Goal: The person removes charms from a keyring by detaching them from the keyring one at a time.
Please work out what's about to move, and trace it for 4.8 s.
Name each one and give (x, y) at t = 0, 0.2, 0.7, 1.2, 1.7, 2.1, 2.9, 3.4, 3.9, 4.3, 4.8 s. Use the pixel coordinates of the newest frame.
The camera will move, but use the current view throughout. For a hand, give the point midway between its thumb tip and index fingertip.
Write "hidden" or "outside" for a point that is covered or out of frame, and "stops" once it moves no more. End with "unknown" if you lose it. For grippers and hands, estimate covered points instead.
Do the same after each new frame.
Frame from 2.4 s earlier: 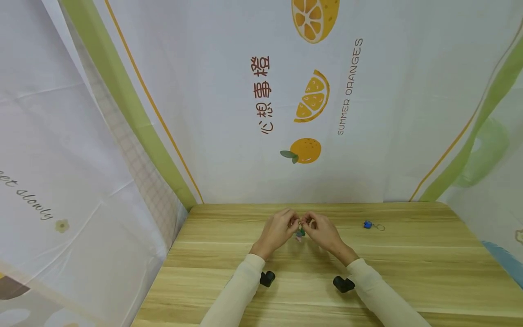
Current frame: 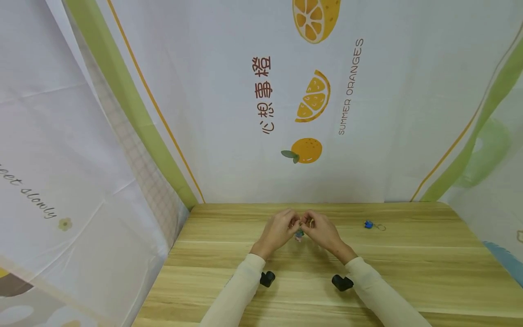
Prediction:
green charm with clasp: (302, 233) (304, 235) (303, 235) (304, 232) (306, 231) (315, 228) (329, 221) (337, 217) (343, 213) (350, 212) (355, 215)
right hand: (298, 225) (298, 225) (298, 227) (300, 225) (305, 222) (314, 219) (328, 211) (335, 208) (342, 204) (348, 202) (354, 204)

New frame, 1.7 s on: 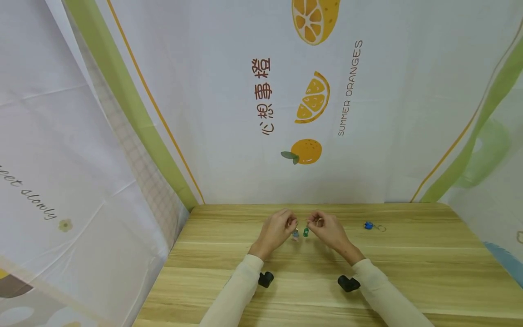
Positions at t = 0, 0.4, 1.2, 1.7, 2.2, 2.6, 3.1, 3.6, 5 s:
green charm with clasp: (306, 232) (314, 229) (328, 222) (337, 217) (343, 214) (350, 213) (355, 215) (360, 217) (369, 218)
right hand: (305, 223) (314, 220) (328, 212) (335, 209) (341, 205) (348, 203) (354, 205) (363, 206) (385, 219)

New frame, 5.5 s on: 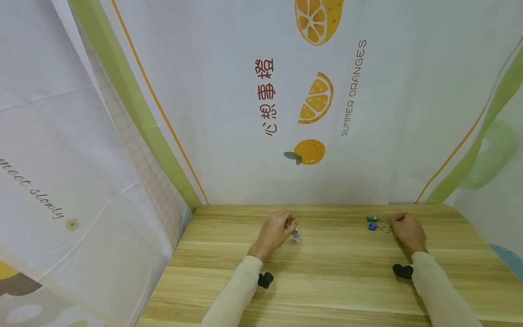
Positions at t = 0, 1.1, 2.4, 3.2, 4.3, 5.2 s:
pale blue and pink charm: (296, 236) (296, 235) (301, 236) (311, 231) stops
right hand: (392, 221) (335, 216) (297, 231) (298, 228) stops

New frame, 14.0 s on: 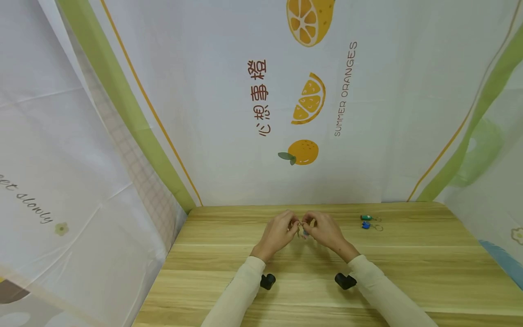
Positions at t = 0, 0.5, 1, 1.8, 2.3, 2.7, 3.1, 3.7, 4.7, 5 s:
pale blue and pink charm: (306, 233) (306, 234) (304, 234) (305, 233) (305, 233) (305, 233) (307, 233) (310, 231) (322, 224) (328, 223)
thin metal keyring: (299, 228) (299, 228) (299, 228) (300, 228) (300, 227) (299, 226) (295, 226) (292, 228) (288, 225) (283, 225)
left hand: (294, 224) (294, 225) (295, 226) (295, 225) (295, 224) (295, 224) (293, 223) (288, 219) (284, 217) (280, 217)
right hand: (299, 225) (299, 225) (298, 225) (300, 225) (300, 224) (299, 225) (302, 225) (306, 222) (319, 215) (326, 214)

